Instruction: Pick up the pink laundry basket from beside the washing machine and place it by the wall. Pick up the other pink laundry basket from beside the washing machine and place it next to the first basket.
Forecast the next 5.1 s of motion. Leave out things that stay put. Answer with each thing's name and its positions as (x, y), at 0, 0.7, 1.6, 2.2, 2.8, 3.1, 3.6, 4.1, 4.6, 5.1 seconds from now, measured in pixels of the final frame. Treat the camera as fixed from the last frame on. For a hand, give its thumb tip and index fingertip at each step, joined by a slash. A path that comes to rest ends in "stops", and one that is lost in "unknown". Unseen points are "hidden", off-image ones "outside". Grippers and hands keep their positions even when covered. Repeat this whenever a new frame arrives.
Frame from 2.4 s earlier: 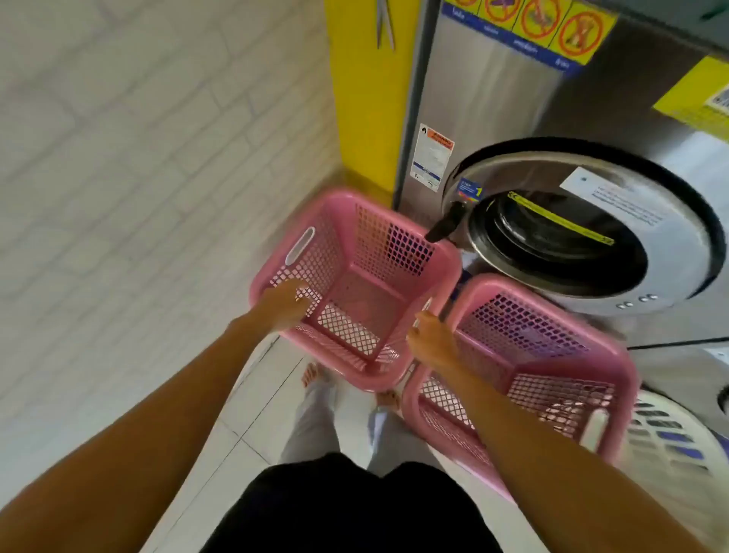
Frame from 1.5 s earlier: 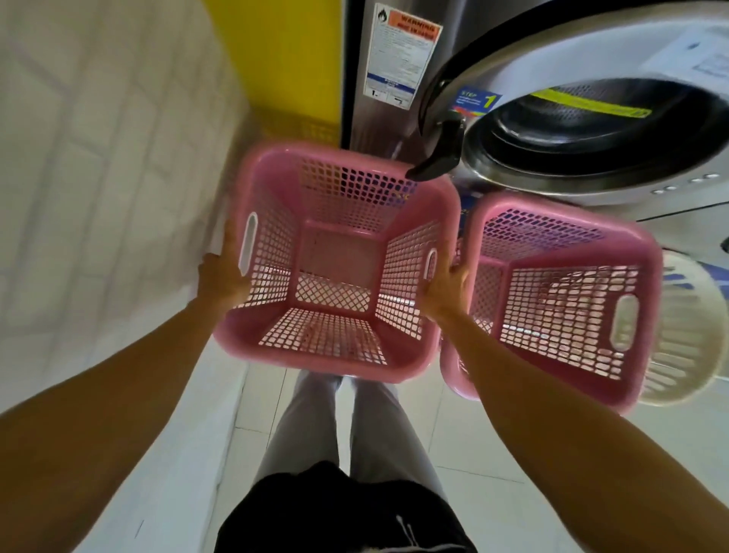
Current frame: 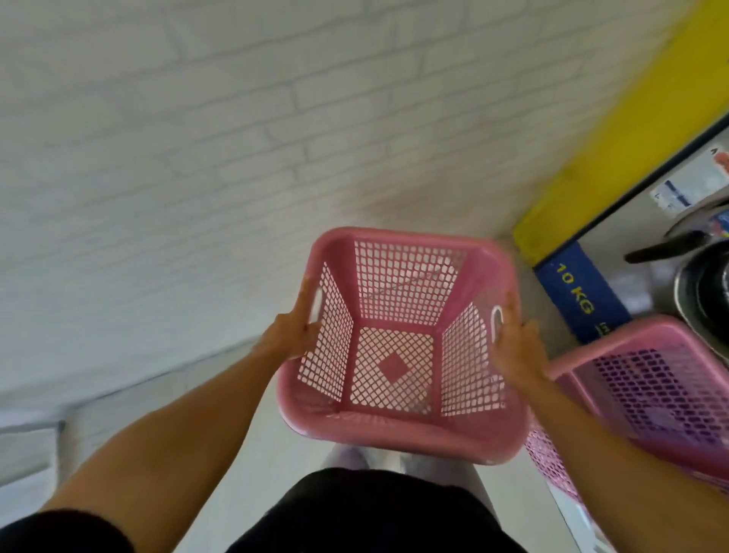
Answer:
pink square laundry basket: (401, 345) (287, 423) (153, 460) (184, 416) (180, 412) (141, 422) stops
left hand: (324, 323)/(313, 275) (181, 495)/(120, 466) outside (51, 468)/(40, 442) (60, 455)/(46, 431) (92, 450)/(97, 433) (175, 479)/(184, 435) (422, 477)/(439, 438) (590, 481)/(611, 462) (625, 387)/(649, 373)
right hand: (498, 325)/(513, 287) (334, 347)/(316, 313) (146, 403)/(126, 374) (194, 396)/(186, 375) (186, 397)/(182, 370) (152, 416)/(152, 383) (231, 454)/(251, 418) (475, 514)/(505, 492) outside outside

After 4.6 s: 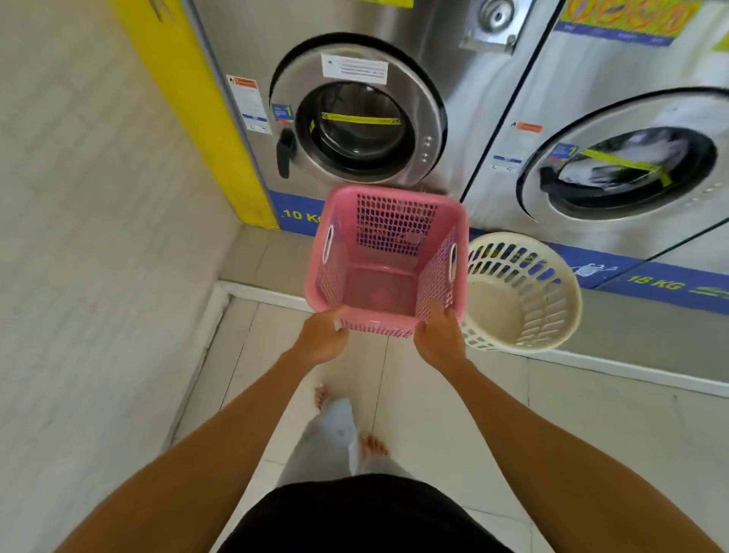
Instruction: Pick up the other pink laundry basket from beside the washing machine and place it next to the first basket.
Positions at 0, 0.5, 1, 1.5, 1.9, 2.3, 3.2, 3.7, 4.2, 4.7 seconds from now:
pink square laundry basket: (387, 260) (387, 260) (387, 268) (382, 284) (364, 304) (326, 324) (218, 457) (214, 479) (236, 466) (235, 472)
left hand: (342, 330)/(348, 305) (328, 255)/(336, 233) (329, 245)/(327, 214) (322, 245)/(322, 214) (291, 266)/(281, 235) (251, 338)/(213, 318) outside outside outside outside
right hand: (423, 324)/(431, 305) (445, 267)/(457, 256) (450, 265)/(468, 247) (453, 266)/(468, 238) (436, 257)/(436, 224) (370, 246)/(361, 216) (160, 404)/(126, 382) (143, 427)/(106, 412) (173, 436)/(162, 422) (181, 436)/(176, 427)

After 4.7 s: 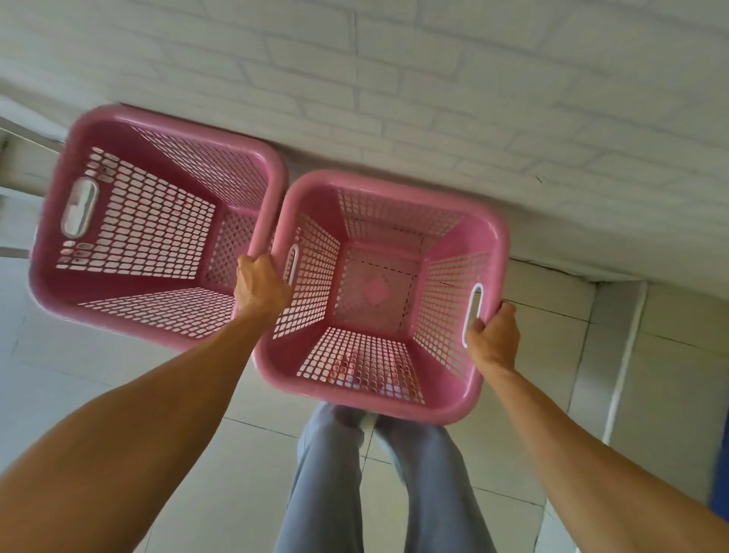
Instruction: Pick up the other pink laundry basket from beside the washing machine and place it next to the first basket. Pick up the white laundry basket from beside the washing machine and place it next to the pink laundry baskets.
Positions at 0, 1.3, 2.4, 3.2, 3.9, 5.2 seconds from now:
pink square laundry basket: (382, 296) (339, 235) stops
left hand: (278, 283)/(274, 273) (516, 479)/(535, 434) outside outside outside outside
right hand: (481, 324)/(491, 312) (601, 510)/(605, 491) outside outside outside outside

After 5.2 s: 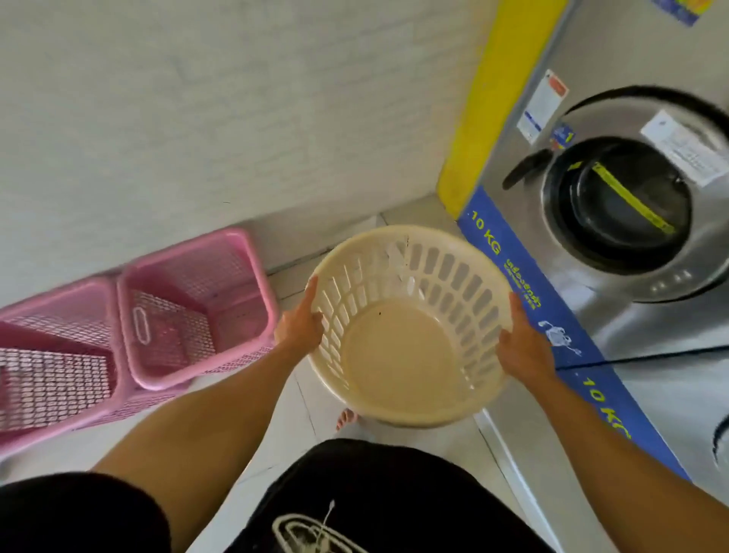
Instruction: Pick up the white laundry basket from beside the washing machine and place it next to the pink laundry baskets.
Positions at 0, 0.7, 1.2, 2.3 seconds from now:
white round laundry basket: (410, 327) (355, 285) (354, 284) (325, 286)
left hand: (317, 314)/(312, 274) (275, 287)/(262, 247) (298, 300)/(274, 271) (294, 310)/(269, 291)
right hand: (505, 333)/(517, 294) (418, 239)/(418, 208) (397, 238)/(385, 216) (358, 256)/(354, 234)

